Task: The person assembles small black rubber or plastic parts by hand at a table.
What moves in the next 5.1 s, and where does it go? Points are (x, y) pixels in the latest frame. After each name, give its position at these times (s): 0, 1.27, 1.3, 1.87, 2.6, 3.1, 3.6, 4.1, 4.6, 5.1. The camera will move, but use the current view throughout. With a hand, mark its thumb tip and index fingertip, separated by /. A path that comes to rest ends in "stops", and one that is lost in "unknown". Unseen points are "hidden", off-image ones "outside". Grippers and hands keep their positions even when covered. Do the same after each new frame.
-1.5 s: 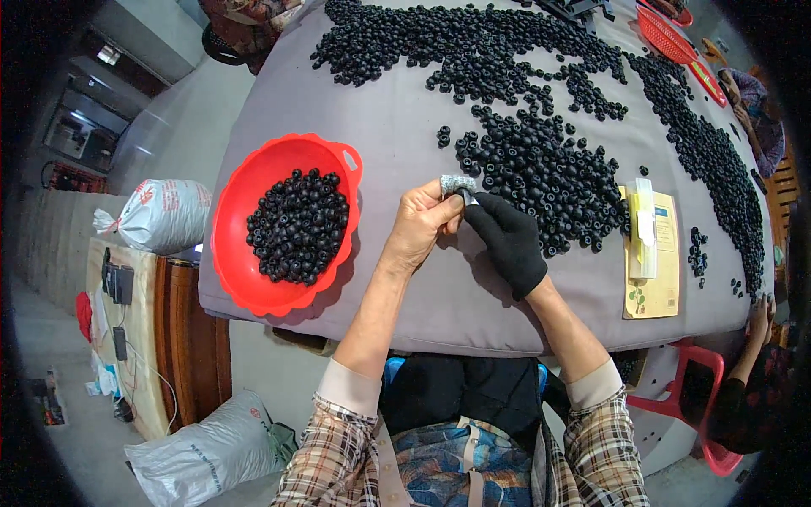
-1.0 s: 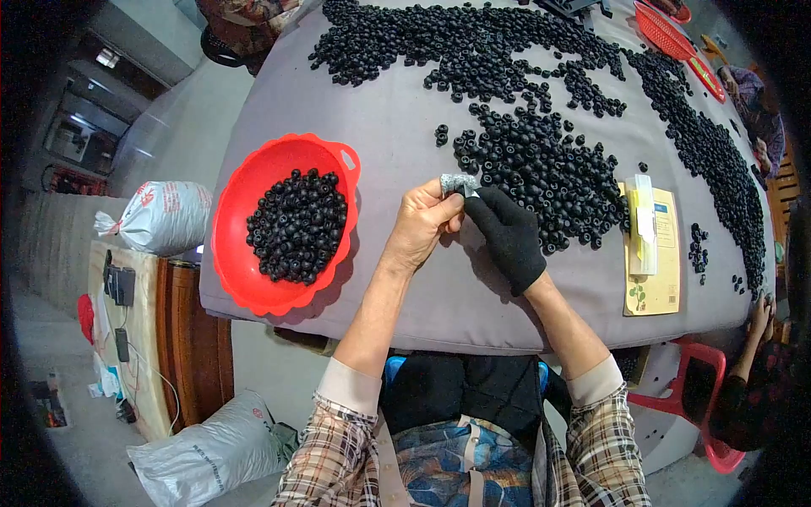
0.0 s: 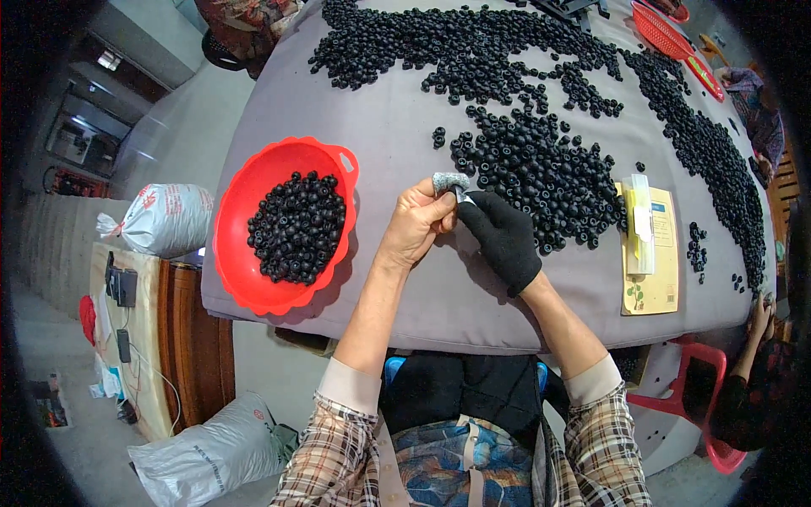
small white-handled trimming knife: (463, 198) (514, 168) (516, 165) (521, 169) (498, 185) (487, 189) (478, 191) (461, 202) stops
small black rubber grommet: hidden hidden hidden hidden (473, 200) (465, 198) (459, 192) (451, 191) stops
left hand: (455, 193)/(463, 185) (400, 219)/(394, 204) (421, 221)/(417, 204) (493, 210)/(499, 191) (471, 207)/(472, 201) (468, 205)/(470, 197) (459, 199)/(463, 186) (455, 196)/(459, 184) (453, 196)/(458, 186) (453, 196)/(460, 191)
right hand: (466, 228)/(462, 205) (514, 178)/(503, 177) (514, 178)/(503, 177) (524, 177)/(512, 172) (485, 198)/(490, 184) (474, 204)/(481, 187) (476, 206)/(478, 187) (464, 216)/(460, 198) (463, 220)/(459, 198) (464, 227)/(457, 206)

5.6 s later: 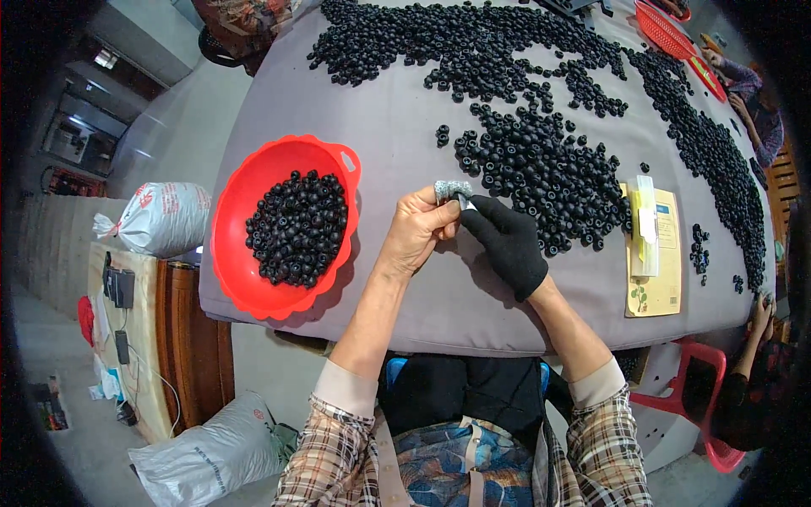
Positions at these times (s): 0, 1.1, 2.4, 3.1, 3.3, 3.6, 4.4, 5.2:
small white-handled trimming knife: (465, 204) (465, 203) (472, 188) (518, 191) (578, 196) (574, 204) (563, 226) (493, 238)
small black rubber grommet: hidden hidden hidden hidden hidden hidden (502, 248) (477, 260)
left hand: (459, 200)/(466, 194) (453, 196)/(460, 188) (456, 220)/(462, 220) (441, 264)/(439, 246) (513, 272)/(515, 255) (547, 257)/(544, 241) (498, 249)/(500, 250) (482, 271)/(479, 268)
right hand: (472, 226)/(461, 207) (469, 233)/(461, 210) (476, 215)/(469, 196) (518, 208)/(513, 200) (581, 209)/(569, 201) (583, 234)/(581, 219) (558, 244)/(558, 231) (483, 272)/(486, 244)

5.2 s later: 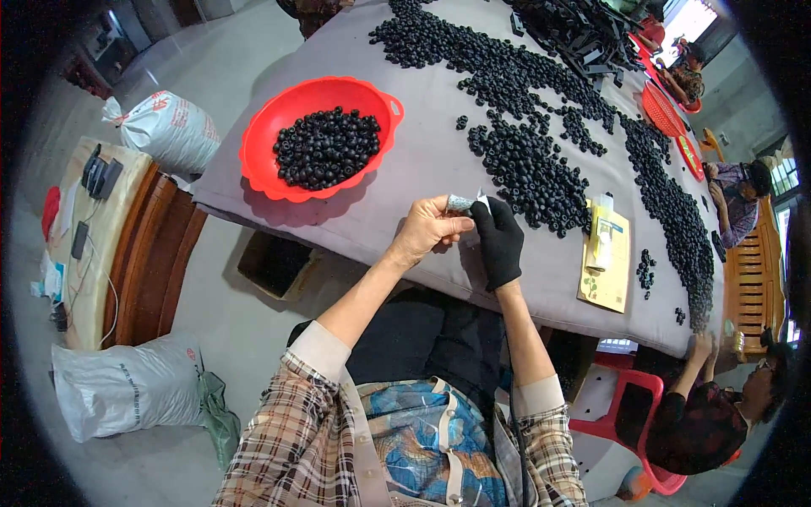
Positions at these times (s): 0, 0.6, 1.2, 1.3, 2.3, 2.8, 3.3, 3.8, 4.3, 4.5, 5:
small white-handled trimming knife: (483, 200) (473, 216) (462, 221) stops
small black rubber grommet: (468, 213) (457, 206) (452, 207) stops
left hand: (471, 219)/(468, 218) (454, 213)/(461, 210) (452, 212)/(459, 204) (452, 213)/(459, 205) (453, 214)/(460, 210) stops
right hand: (468, 227)/(476, 203) (469, 228)/(471, 217) (462, 232)/(464, 219) stops

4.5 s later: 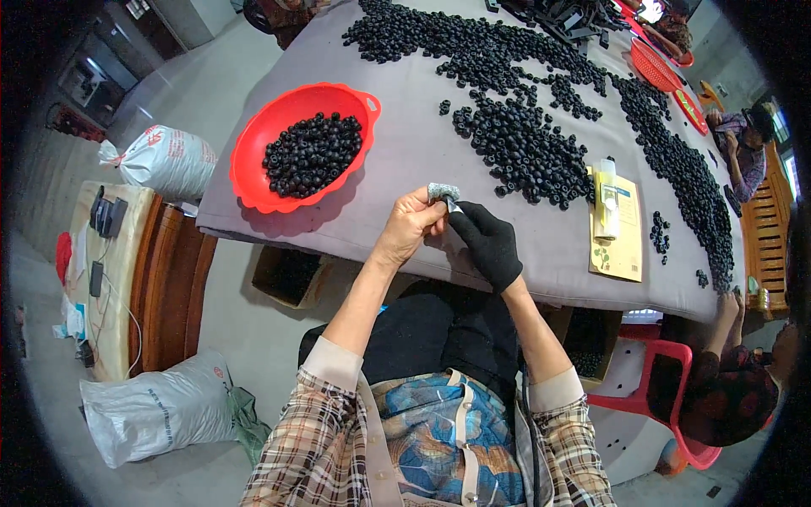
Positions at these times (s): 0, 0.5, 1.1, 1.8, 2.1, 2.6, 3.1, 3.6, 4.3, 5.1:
small white-handled trimming knife: (454, 208) (455, 205) (453, 209) (455, 207) (454, 206) (452, 205) (454, 210) (472, 199) (475, 199) (508, 204)
left hand: (446, 203)/(456, 196) (447, 203)/(457, 200) (445, 203)/(454, 195) (447, 204)/(456, 196) (448, 204)/(457, 197) (448, 206)/(457, 201) (446, 204)/(456, 198) (453, 209)/(459, 208) (451, 204)/(455, 210) (406, 160)/(400, 146)
right hand: (457, 220)/(457, 207) (458, 219)/(456, 206) (457, 225)/(453, 212) (457, 225)/(455, 210) (459, 220)/(456, 208) (460, 221)/(454, 208) (459, 238)/(452, 215) (457, 204)/(459, 202) (462, 206)/(461, 205) (489, 205)/(485, 206)

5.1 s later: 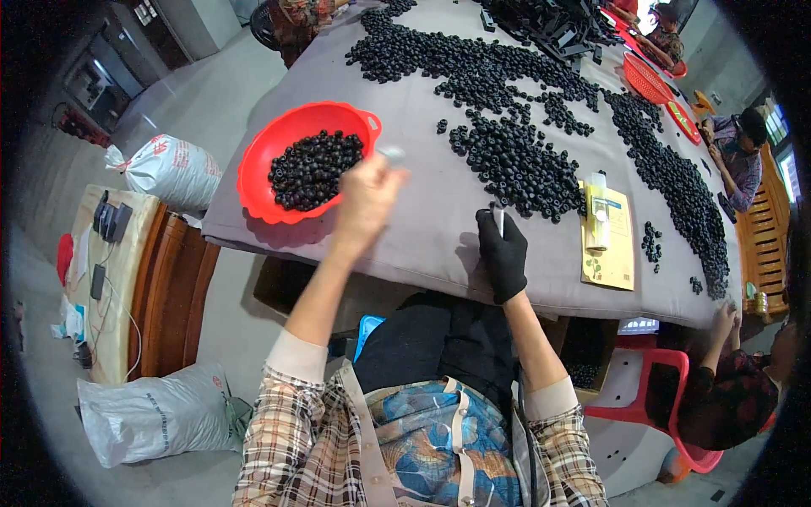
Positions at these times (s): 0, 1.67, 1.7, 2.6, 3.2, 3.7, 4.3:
small white-handled trimming knife: (499, 218) (477, 216) (477, 216) (458, 226) (456, 225) stops
left hand: (403, 176)/(398, 163) (456, 220)/(459, 223) (457, 221)/(460, 223) (447, 213)/(455, 213) stops
right hand: (481, 219)/(478, 220) (464, 220)/(463, 217) (465, 221)/(464, 217) (457, 239)/(458, 225) (456, 239)/(457, 222) (458, 244)/(452, 224) (456, 237)/(454, 223)

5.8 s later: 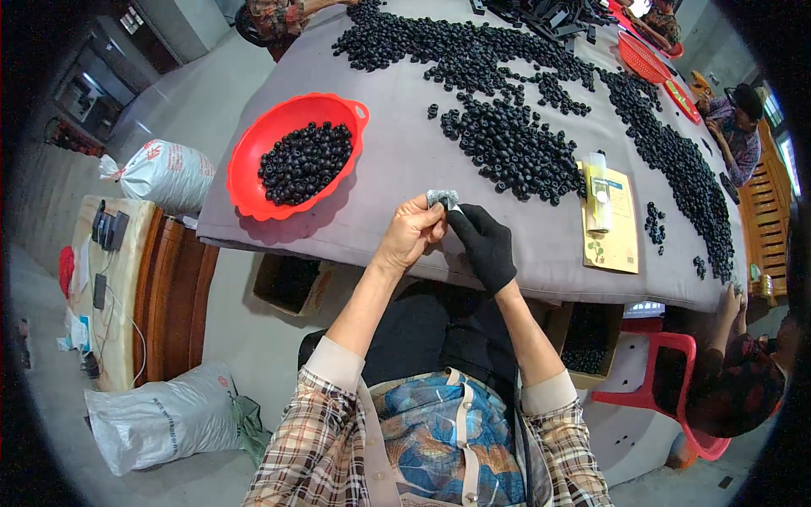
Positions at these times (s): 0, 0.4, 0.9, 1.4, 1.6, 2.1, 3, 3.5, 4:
small white-handled trimming knife: (454, 207) (468, 202) (463, 206) (461, 205) (471, 202) (521, 195) (497, 200) (485, 207) (478, 208)
small black rubber grommet: (444, 202) (446, 201) (445, 202) (338, 153) (346, 139) hidden hidden hidden hidden
small black rubber grommet: hidden hidden hidden hidden hidden (506, 187) (460, 199) (465, 205) (465, 212)
left hand: (441, 201)/(450, 203) (437, 196)/(447, 204) (438, 198)/(447, 203) (340, 154)/(344, 149) (357, 148)/(359, 134) (504, 193)/(501, 183) (458, 199)/(464, 201) (460, 196)/(465, 202) (458, 204)/(460, 215)
right hand: (457, 232)/(451, 212) (468, 223)/(465, 207) (466, 228)/(462, 208) (464, 219)/(461, 212) (472, 222)/(467, 211) (519, 206)/(499, 207) (493, 209)/(486, 208) (469, 213)/(478, 201) (462, 217)/(472, 204)

